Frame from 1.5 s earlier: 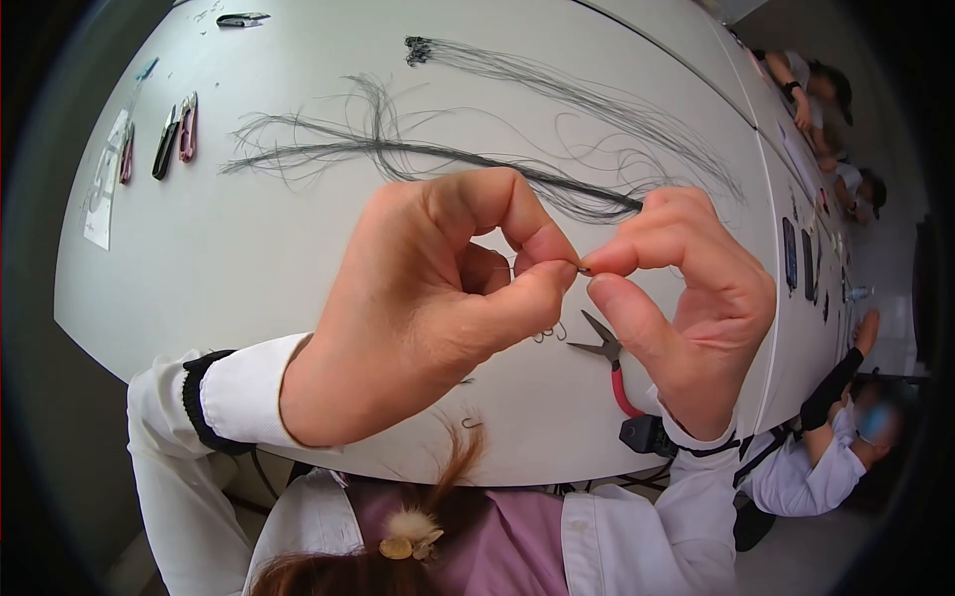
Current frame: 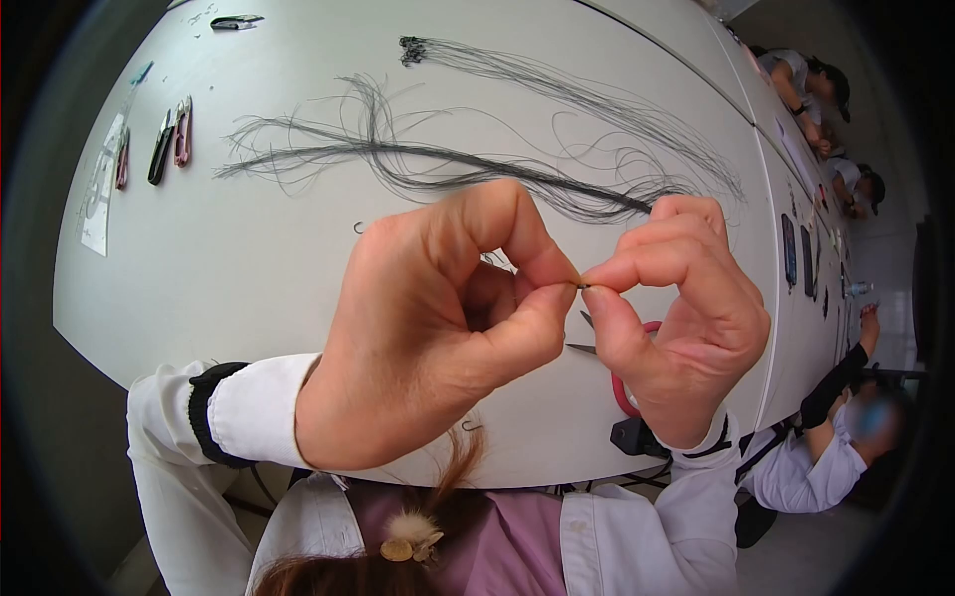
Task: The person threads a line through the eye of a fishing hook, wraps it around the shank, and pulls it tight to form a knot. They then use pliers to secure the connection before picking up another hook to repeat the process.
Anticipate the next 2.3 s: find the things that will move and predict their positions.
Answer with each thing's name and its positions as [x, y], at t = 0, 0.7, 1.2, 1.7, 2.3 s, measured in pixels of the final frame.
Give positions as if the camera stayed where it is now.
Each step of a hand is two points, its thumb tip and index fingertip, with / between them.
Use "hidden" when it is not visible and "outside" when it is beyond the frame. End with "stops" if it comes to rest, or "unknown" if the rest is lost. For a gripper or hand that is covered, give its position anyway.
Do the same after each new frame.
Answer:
small dark fishing hook: [579, 285] [577, 283] [580, 286] [568, 256] [572, 260]
thin dark fishing line strand: [588, 288] [586, 287] [589, 289] [593, 264] [617, 294]
left hand: [544, 303]/[524, 299] [542, 302]/[524, 290] [541, 304]/[525, 296] [553, 263]/[520, 266] [554, 266]/[522, 268]
right hand: [602, 301]/[608, 284] [599, 295]/[604, 282] [595, 298]/[605, 283] [592, 293]/[604, 227] [533, 340]/[555, 313]

